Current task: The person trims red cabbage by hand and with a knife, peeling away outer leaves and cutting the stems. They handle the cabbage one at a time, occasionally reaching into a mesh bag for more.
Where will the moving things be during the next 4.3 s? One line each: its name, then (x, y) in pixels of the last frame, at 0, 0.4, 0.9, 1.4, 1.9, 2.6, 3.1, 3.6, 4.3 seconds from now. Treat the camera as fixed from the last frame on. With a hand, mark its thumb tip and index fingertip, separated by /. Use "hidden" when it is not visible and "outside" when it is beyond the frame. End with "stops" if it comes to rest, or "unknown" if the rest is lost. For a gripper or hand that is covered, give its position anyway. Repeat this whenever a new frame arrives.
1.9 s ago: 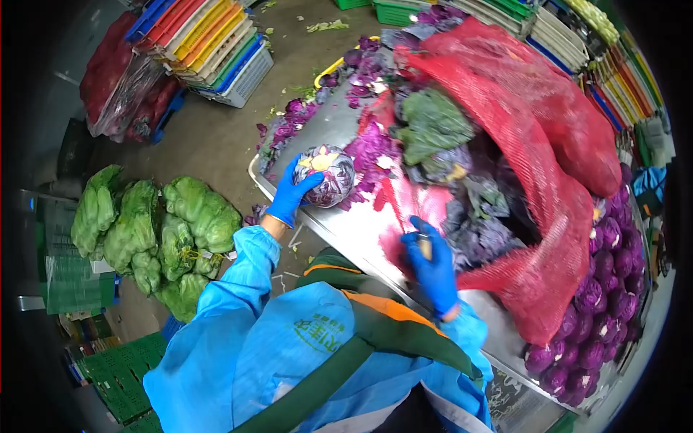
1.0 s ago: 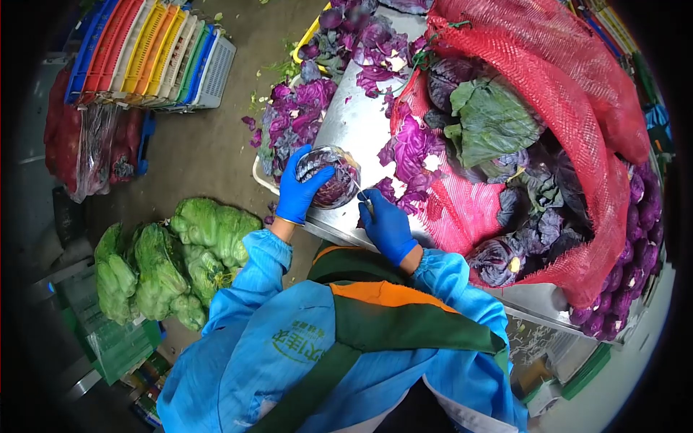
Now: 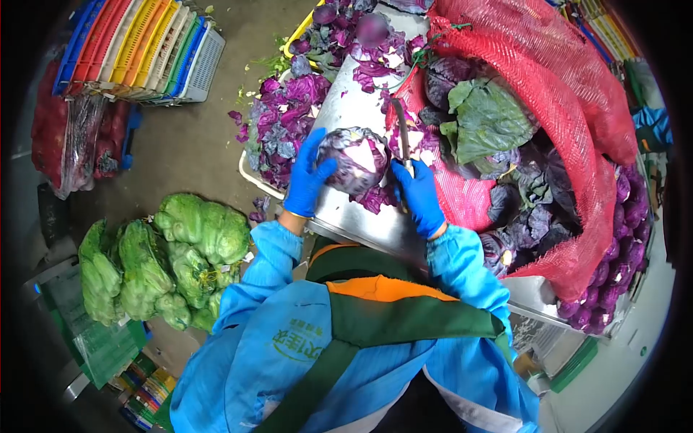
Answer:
red cabbage: (353, 161) (348, 158) (353, 156) (356, 155) (357, 148) (363, 156) (375, 158) (363, 156) (370, 156)
knife with wooden handle: (404, 141) (419, 141) (406, 125) (395, 113) (361, 138) (405, 162) (413, 126) (370, 141) (393, 142)
left hand: (338, 164)/(318, 129) (355, 164)/(319, 136) (356, 171)/(328, 130) (357, 176)/(338, 120) (358, 158)/(331, 124) (358, 154)/(336, 120) (377, 181)/(359, 129) (368, 176)/(353, 122) (377, 178)/(349, 127)
right hand: (393, 164)/(393, 167) (401, 166)/(421, 137) (407, 144)/(414, 128) (398, 131)/(401, 120) (380, 156)/(374, 118) (402, 178)/(399, 178) (410, 145)/(412, 134) (387, 156)/(379, 124) (395, 171)/(406, 144)

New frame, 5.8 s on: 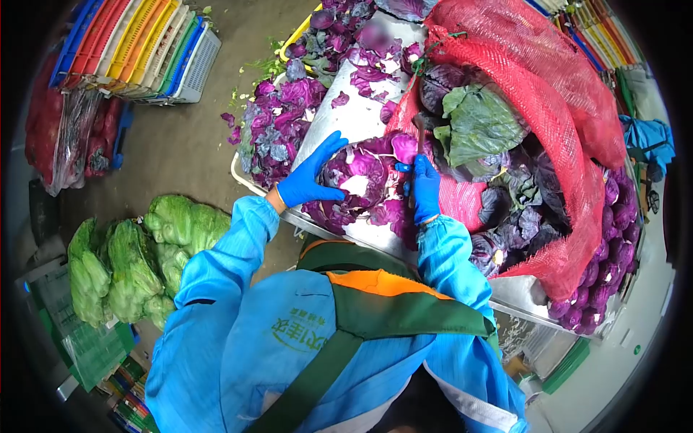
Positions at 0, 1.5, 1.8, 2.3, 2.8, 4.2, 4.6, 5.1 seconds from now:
red cabbage: (355, 179) (361, 186) (375, 165) (366, 172) (367, 172) (373, 182) (355, 173) (363, 171)
knife with wooden handle: (420, 143) (401, 152) (411, 160) (426, 153) (407, 161) (382, 146) (372, 153) (392, 144)
left hand: (344, 200)/(343, 137) (363, 207)/(360, 154) (369, 184)/(365, 131) (372, 196)/(336, 146) (378, 203)/(344, 152) (372, 213)/(375, 159) (365, 184)/(335, 173) (359, 206)/(357, 135)
right hand: (415, 157)/(410, 154) (385, 180)/(387, 180) (385, 182)/(404, 168) (411, 174)/(412, 177) (400, 175)/(412, 151) (387, 169)/(401, 158) (378, 175)/(385, 165) (388, 169)/(398, 144)

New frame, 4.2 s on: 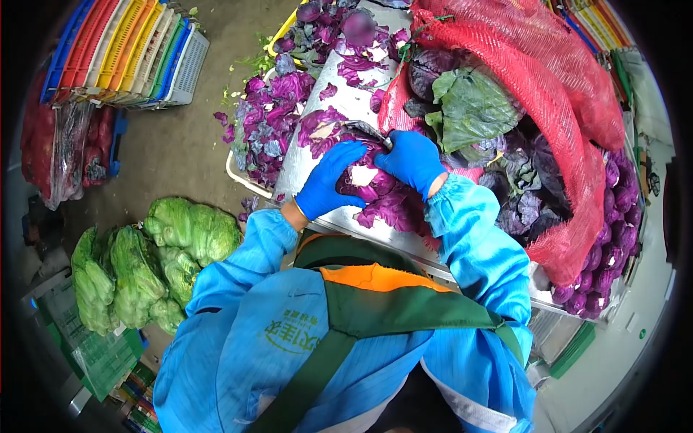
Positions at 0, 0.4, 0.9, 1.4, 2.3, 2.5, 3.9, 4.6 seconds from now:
red cabbage: (364, 173) (347, 164) (354, 162) (360, 156) (373, 162) (373, 161) (329, 179) (337, 189)
knife with wooden handle: (371, 135) (362, 143) (382, 133) (378, 137) (387, 141) (385, 151) (437, 140) (386, 155)
left hand: (365, 204)/(365, 149) (357, 175)/(327, 165) (352, 199)/(345, 126) (365, 189)/(334, 125) (380, 196)/(354, 130) (379, 194)/(357, 127) (329, 212)/(305, 151) (344, 197)/(323, 166)
right hand: (378, 158)/(392, 146) (369, 165)/(377, 155) (379, 159)/(388, 133) (384, 167)/(387, 161) (391, 167)/(399, 131) (390, 174)/(398, 134) (421, 155)/(441, 139) (372, 185)/(372, 175)

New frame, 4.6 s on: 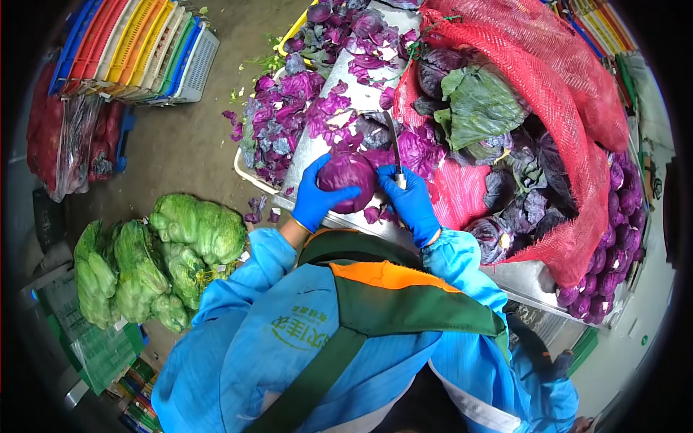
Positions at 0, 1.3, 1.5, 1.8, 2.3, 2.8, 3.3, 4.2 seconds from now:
red cabbage: (346, 182) (318, 137) (328, 141) (333, 150) (342, 157) (309, 141) (325, 143) (628, 261)
knife with wooden handle: (395, 149) (363, 136) (380, 123) (426, 116) (369, 148) (405, 126) (382, 142) (620, 285)
left hand: (354, 190)/(333, 160) (337, 166)/(306, 115) (339, 170)/(313, 121) (343, 170)/(316, 128) (357, 183)/(314, 128) (248, 142)/(292, 120) (276, 124)/(324, 93) (529, 198)/(540, 174)
right hand: (381, 179)/(381, 169) (346, 146)/(362, 127) (366, 146)/(371, 146) (405, 135)/(406, 137) (356, 158)/(361, 139) (387, 143)/(402, 131) (376, 145)/(362, 144) (621, 287)/(618, 276)

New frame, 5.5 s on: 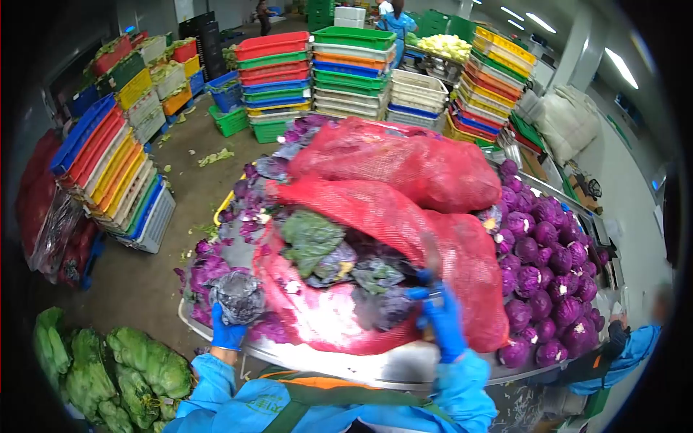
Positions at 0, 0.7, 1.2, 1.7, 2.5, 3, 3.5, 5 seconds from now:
red cabbage: (237, 298) (186, 289) (218, 272) (217, 280) (226, 274) (214, 275) (188, 279) (197, 269)
knife with wooden handle: (433, 271) (237, 277) (251, 246) (266, 259) (263, 295) (251, 285) (251, 282) (254, 257)
left hand: (218, 305)/(231, 290) (225, 302)/(228, 287) (233, 279)/(230, 272) (248, 302)/(230, 275) (250, 302)/(234, 271) (227, 299)/(214, 273) (192, 294)/(195, 280) (224, 287)/(211, 270)
right hand: (425, 299)/(427, 279) (230, 305)/(239, 280) (242, 265)/(241, 264) (260, 277)/(268, 259) (265, 313)/(268, 308) (252, 305)/(260, 283) (240, 298)/(248, 293) (255, 269)/(261, 269)

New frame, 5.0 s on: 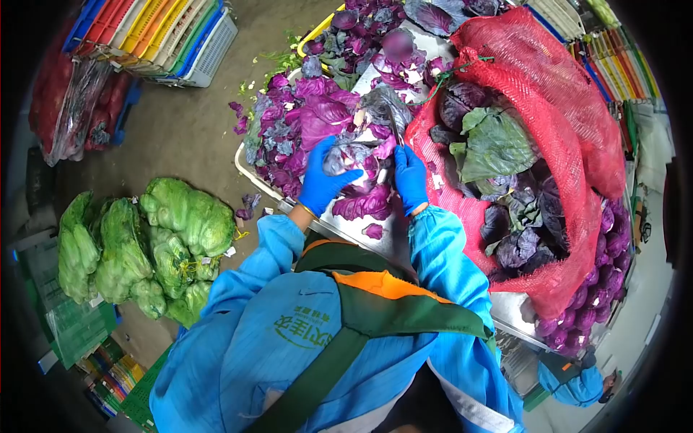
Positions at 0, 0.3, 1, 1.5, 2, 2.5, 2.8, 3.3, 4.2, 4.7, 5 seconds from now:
knife with wooden handle: (396, 130) (409, 134) (393, 130) (367, 142) (418, 115) (380, 131) (391, 128) (395, 121) (369, 150) (399, 137) (363, 149)
left hand: (357, 173)/(334, 139) (350, 164)/(329, 137) (357, 169)/(328, 133) (369, 177)/(346, 129) (361, 178)/(343, 134) (365, 181)/(336, 139) (365, 180)/(335, 139) (366, 182)/(339, 138) (365, 194)/(353, 146) (351, 187)/(328, 142) (349, 185)/(330, 139)
right hand: (398, 150)/(399, 146) (405, 161)/(415, 142) (393, 155)/(391, 152) (371, 163)/(377, 129) (414, 124)/(413, 124) (370, 167)/(383, 145) (383, 164)/(392, 140) (384, 157)/(390, 146) (368, 173)/(374, 164) (377, 167)/(401, 134) (366, 176)/(377, 154)

